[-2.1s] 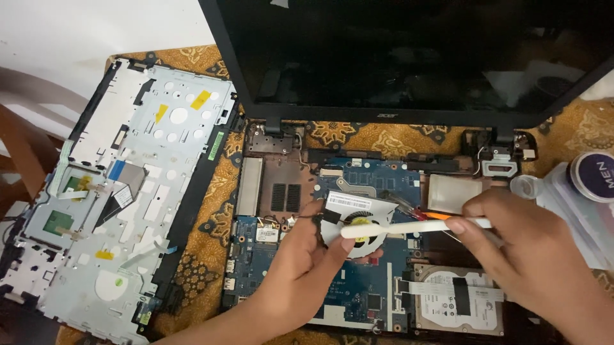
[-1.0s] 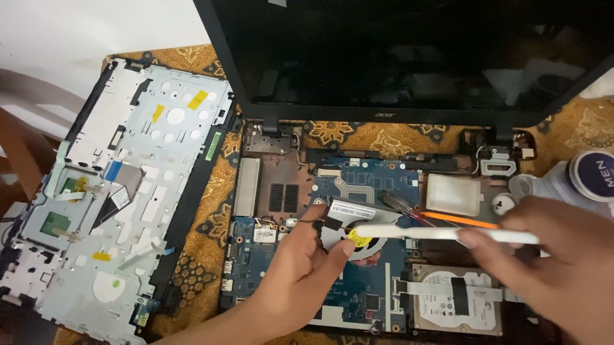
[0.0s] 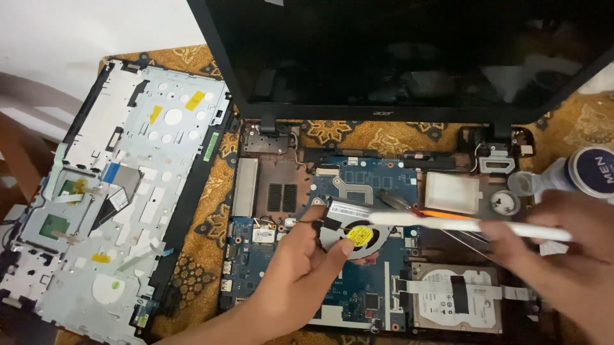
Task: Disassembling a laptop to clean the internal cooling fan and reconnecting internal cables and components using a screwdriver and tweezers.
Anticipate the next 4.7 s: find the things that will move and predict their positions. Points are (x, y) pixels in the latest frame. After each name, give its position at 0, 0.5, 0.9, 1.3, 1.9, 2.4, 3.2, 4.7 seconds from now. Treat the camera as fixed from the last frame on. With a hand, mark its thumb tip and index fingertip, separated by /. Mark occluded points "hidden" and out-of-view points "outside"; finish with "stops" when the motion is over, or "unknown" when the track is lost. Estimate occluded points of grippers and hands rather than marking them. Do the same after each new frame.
gray laptop cooling fan: (356, 231) (357, 231) (364, 253) (348, 261) (346, 272) (350, 275) (343, 270) (316, 246)
white toothbrush: (470, 225) (450, 241) (492, 217) (449, 244) (462, 250) (444, 249) (572, 158) (533, 295)
left hand: (345, 253)/(326, 256) (343, 251)/(312, 236) (349, 252)/(353, 234) (296, 264)/(334, 254) (321, 256)/(337, 271) (346, 259)/(339, 281) (325, 237)/(342, 233) (312, 250)/(308, 237)
right hand: (485, 235)/(519, 248) (467, 246)/(518, 272) (522, 225)/(535, 222) (465, 244)/(491, 253) (472, 245)/(506, 251) (460, 250)/(483, 256) outside outside

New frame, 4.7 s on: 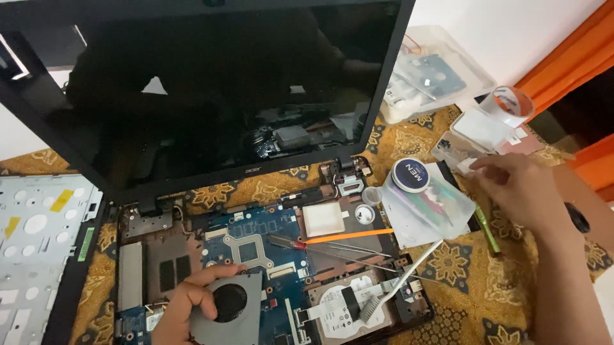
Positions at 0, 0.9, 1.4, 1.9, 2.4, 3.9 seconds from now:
small white cap holding screws: (365, 214) (365, 214) (366, 208) (379, 189) (374, 192) (348, 214)
left hand: (224, 314)/(218, 302) (214, 288)/(216, 281) (229, 306)/(219, 300) (234, 323)/(217, 302) (232, 311)/(219, 300) (223, 298)/(234, 262)
right hand: (479, 174)/(475, 171) (378, 225)/(351, 200) (373, 226)/(359, 197) (383, 205)/(375, 181) (380, 209)/(370, 181) (351, 240)/(335, 194)

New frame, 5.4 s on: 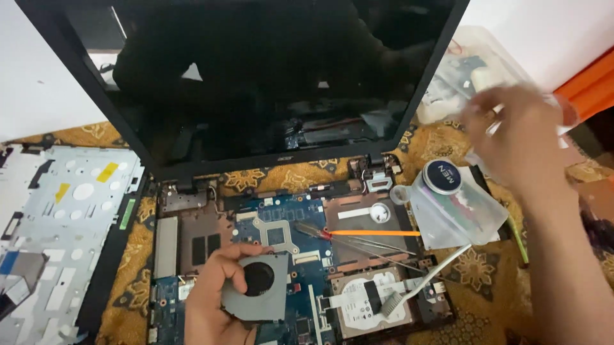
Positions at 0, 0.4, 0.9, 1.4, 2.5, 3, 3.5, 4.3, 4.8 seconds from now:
gray laptop cooling fan: (255, 287) (257, 284) (254, 287) (255, 286) (258, 285) (255, 286) (250, 283) (245, 285) (237, 289)
orange pry stick: (375, 233) (370, 231) (370, 235) (373, 235) (481, 63) (456, 73) stops
round blue Nivea Men tin: (442, 176) (442, 176) (442, 176) (442, 176) (442, 176) (442, 176) (451, 173) (455, 136) (456, 134)
clear plastic box of colorful tools: (461, 207) (461, 207) (461, 207) (461, 207) (461, 207) (461, 207) (461, 207) (461, 207) (452, 193)
left hand: (247, 270)/(255, 250) (246, 276)/(253, 253) (244, 280)/(256, 247) (244, 279)/(255, 247) (252, 266)/(260, 241) (247, 284)/(247, 267) (264, 309)/(242, 275) (230, 273)/(236, 283) (233, 286)/(233, 275)
right hand: (443, 137)/(451, 133) (384, 248)/(380, 245) (385, 241)/(387, 243) (386, 241)/(396, 244) (472, 83)/(469, 92) (452, 141)/(459, 134) (433, 190)/(436, 158) (445, 149)/(456, 132) (443, 223)/(449, 165)

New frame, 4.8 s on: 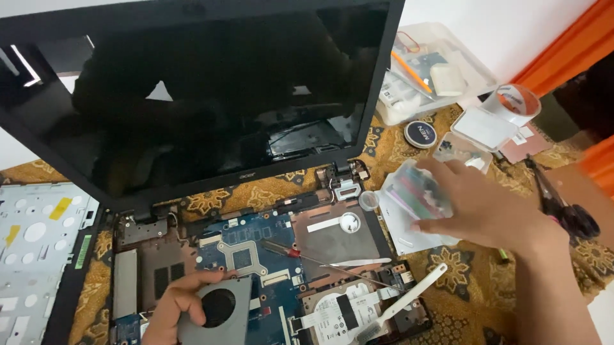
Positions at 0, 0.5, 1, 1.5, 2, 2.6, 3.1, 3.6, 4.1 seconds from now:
clear plastic box of colorful tools: (418, 195) (436, 189) stops
small white cap holding screws: (350, 222) (350, 222) (350, 222) (350, 222) (350, 222) (364, 227) (401, 222) stops
small clear plastic cup: (369, 200) (369, 200) (369, 200) (398, 194) hidden hidden hidden (401, 197) (401, 197)
screwdriver with red and clear handle: (295, 253) (295, 253) (295, 253) (295, 253) (295, 253) (295, 253) (295, 253) (294, 251) (318, 203)
left hand: (210, 310)/(209, 299) (213, 338)/(203, 310) (223, 322)/(206, 308) (218, 318)/(207, 305) (220, 317)/(208, 308) (223, 317)/(206, 312) (220, 319)/(205, 312) (231, 316)/(207, 315) (220, 326)/(202, 325)
right hand: (413, 226)/(416, 165) (419, 203)/(440, 158) (376, 217)/(366, 190) (398, 213)/(390, 188) (355, 240)/(344, 208) (370, 238)/(354, 222) (411, 243)/(395, 226) (343, 274)/(345, 256) (357, 233)/(355, 232)

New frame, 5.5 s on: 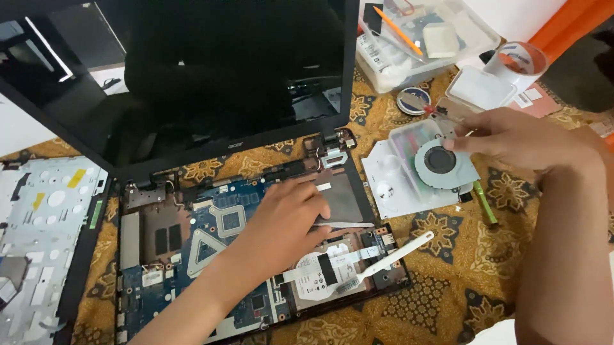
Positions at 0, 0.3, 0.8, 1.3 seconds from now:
screwdriver with red and clear handle: (429, 109) (441, 98) hidden hidden
silver metal tweezers: (343, 224) (342, 212) stops
left hand: (326, 228)/(323, 220) (326, 215)/(322, 216) (233, 233)/(237, 224) (195, 273)/(200, 255)
right hand: (442, 144)/(476, 160) (450, 131)/(464, 148) unknown

